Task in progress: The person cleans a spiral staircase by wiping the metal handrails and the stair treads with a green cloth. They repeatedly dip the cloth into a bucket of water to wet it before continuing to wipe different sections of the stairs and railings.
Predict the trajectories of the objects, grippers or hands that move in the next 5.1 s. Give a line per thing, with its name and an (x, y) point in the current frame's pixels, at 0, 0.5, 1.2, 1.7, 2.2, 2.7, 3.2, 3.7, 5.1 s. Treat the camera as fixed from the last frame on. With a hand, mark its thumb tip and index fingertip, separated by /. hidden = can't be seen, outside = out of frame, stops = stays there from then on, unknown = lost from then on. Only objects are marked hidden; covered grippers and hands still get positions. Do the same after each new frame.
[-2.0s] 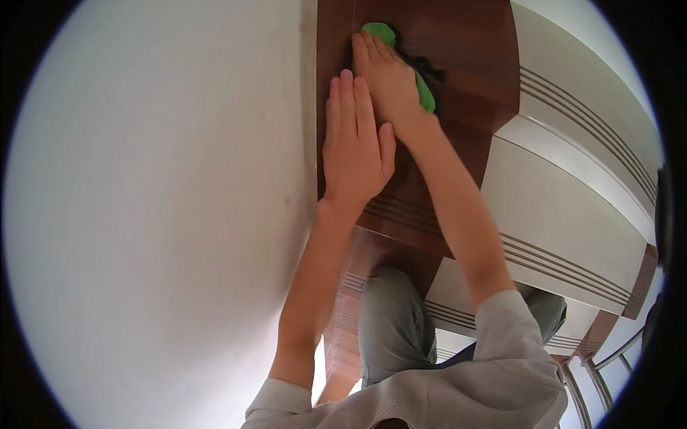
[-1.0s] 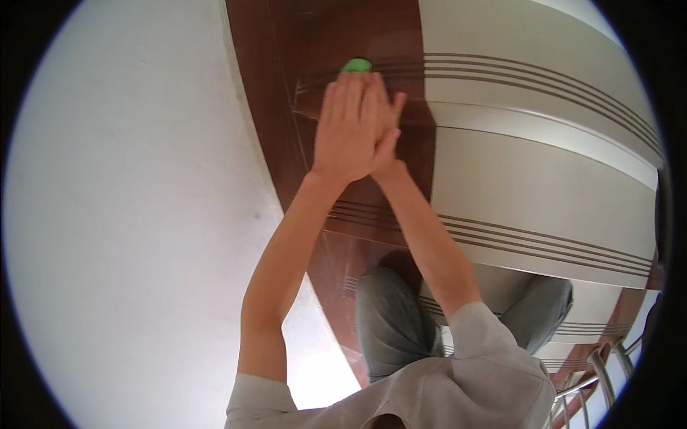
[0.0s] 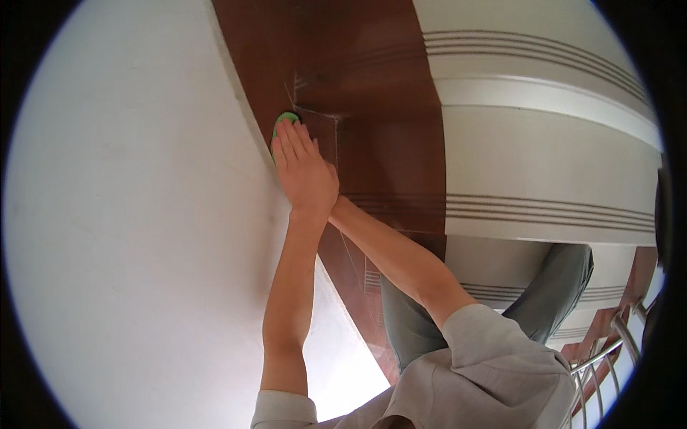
green and dark gray cloth: (296, 150) (310, 220) (314, 144) (338, 161) (327, 231) (325, 182) (331, 224) (325, 163) (516, 293)
left hand: (321, 158)/(299, 125) (338, 230)/(315, 200) (343, 142)/(323, 111) (358, 145)/(339, 121) (360, 231)/(334, 205) (352, 179)/(330, 153) (363, 226)/(341, 200) (350, 161)/(336, 140) (492, 297)/(490, 284)
right hand: (282, 163)/(281, 132) (301, 231)/(301, 204) (303, 137)/(302, 112) (322, 164)/(321, 130) (314, 234)/(316, 207) (309, 184)/(311, 155) (310, 232)/(312, 207) (312, 168)/(314, 143) (556, 266)/(512, 253)

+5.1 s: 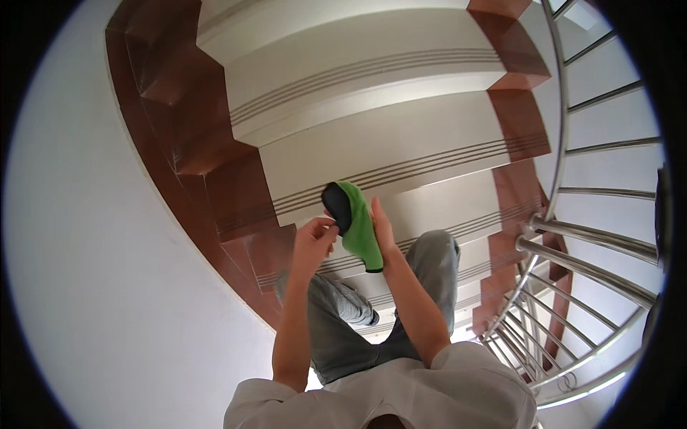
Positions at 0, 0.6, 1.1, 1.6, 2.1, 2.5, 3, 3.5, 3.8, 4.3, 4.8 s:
green and dark gray cloth: (353, 222) (515, 65) outside outside (518, 5) (550, 138) (464, 146) (443, 147) (461, 148) (461, 143) (441, 145)
dark bucket with red handle: hidden outside outside outside outside (507, 90) (469, 150) (466, 138) stops
left hand: (338, 229)/(337, 223) (497, 72)/(493, 57) outside outside (454, 6)/(430, 1) (459, 170)/(438, 153) (449, 192)/(434, 176) (449, 173)/(440, 170) stops
right hand: (369, 195)/(340, 199) (512, 24)/(498, 34) unknown

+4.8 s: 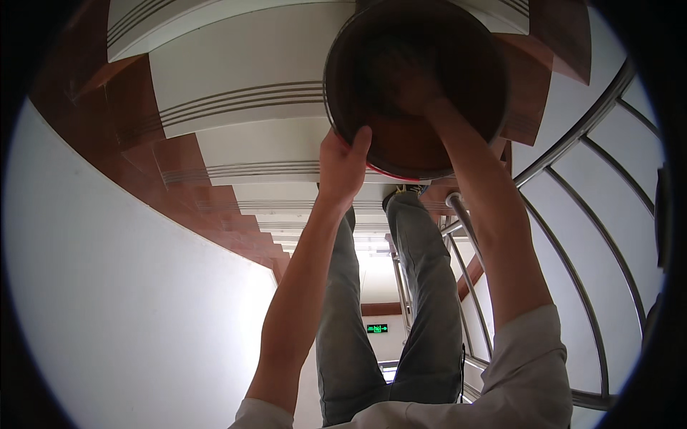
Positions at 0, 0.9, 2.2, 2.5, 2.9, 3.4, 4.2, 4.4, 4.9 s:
green and dark gray cloth: (393, 71) (399, 73) (397, 121) (399, 115) (420, 79) (406, 79) (395, 82) (400, 78) (409, 95)
left hand: (365, 130)/(363, 119) (376, 97)/(371, 77) (389, 87)/(403, 102) (405, 101)/(388, 91) (383, 69)/(365, 63) (371, 122)/(374, 104) (392, 106)/(393, 56) (388, 97)/(394, 64) (389, 75)/(403, 81)
right hand: (383, 95)/(375, 66) (406, 96)/(393, 79) (392, 74)/(387, 87) (402, 87)/(404, 84) (445, 81)/(446, 73) (429, 145)/(427, 128) (398, 107)/(390, 54) (403, 100)/(397, 59) (425, 96)/(419, 90)

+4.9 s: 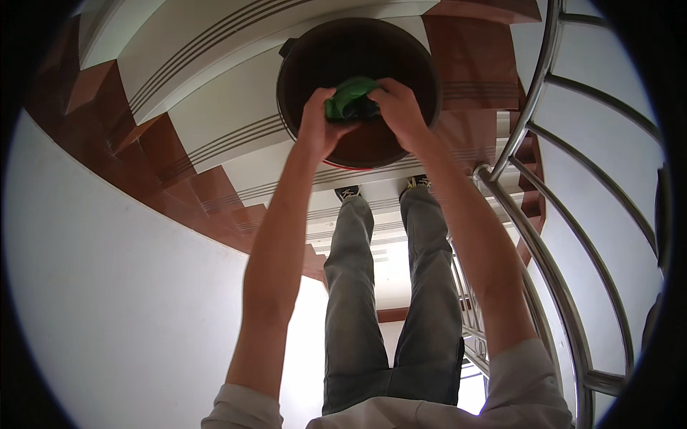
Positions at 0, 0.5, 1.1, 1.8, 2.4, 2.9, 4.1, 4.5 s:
green and dark gray cloth: (352, 100) (340, 113) (350, 98) (355, 122) (358, 103) (359, 103) hidden hidden
left hand: (331, 91)/(348, 90) (316, 90)/(343, 92) (334, 81)/(348, 81) (340, 98)/(366, 85) (340, 99)/(364, 94) (339, 93)/(359, 90) unknown
right hand: (369, 95)/(367, 91) (347, 136)/(334, 119) (371, 86)/(364, 80) (338, 119)/(334, 93) (358, 84)/(361, 99) (353, 85)/(351, 96) unknown

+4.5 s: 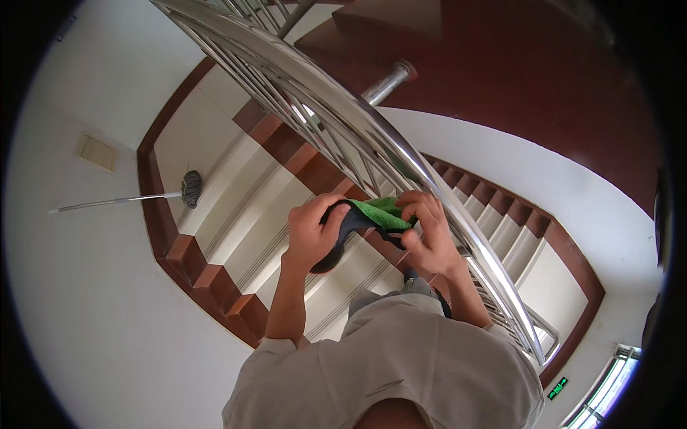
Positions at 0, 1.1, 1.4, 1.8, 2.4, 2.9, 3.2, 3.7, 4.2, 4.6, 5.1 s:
green and dark gray cloth: (370, 218) (360, 176) (353, 138) (333, 113) (332, 112) (354, 145) (365, 157) (376, 151) (370, 144) (338, 121) hidden
left hand: (344, 207)/(340, 201) (339, 158)/(340, 145) (360, 147)/(362, 125) (338, 122)/(346, 109) (337, 120)/(341, 103) (374, 146)/(374, 145) (399, 152)/(398, 149) (396, 158)/(390, 160) (385, 159)/(385, 152) (343, 127)/(347, 116) unknown
right hand: (393, 235)/(399, 214) (394, 168)/(404, 161) (387, 155)/(395, 142) (348, 144)/(361, 118) (343, 131)/(349, 117) (376, 166)/(387, 148) (387, 180)/(398, 167) (395, 179)/(403, 163) (390, 171)/(394, 161) (347, 145)/(359, 118) (314, 94)/(317, 78)

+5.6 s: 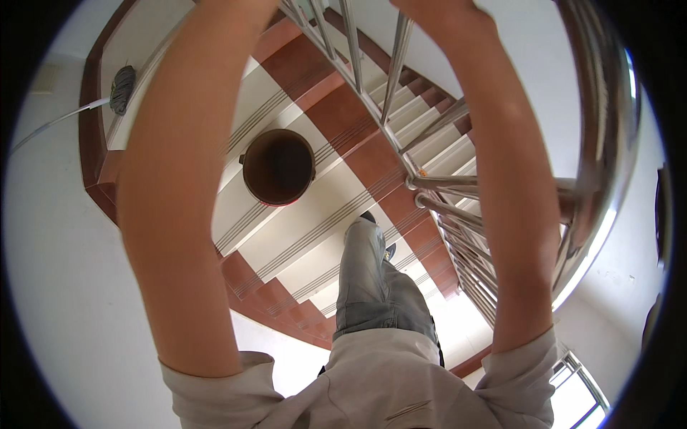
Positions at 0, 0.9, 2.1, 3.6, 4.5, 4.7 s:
green and dark gray cloth: hidden outside hidden (404, 91) (397, 112) (402, 111)
left hand: outside outside (432, 46)/outside (411, 109)/(405, 104) (408, 116)/(403, 115) (409, 114)/(406, 112)
right hand: outside (431, 22)/(452, 8) (399, 41)/outside (389, 111)/(394, 97) (379, 132)/(391, 116) (377, 126)/(399, 116)

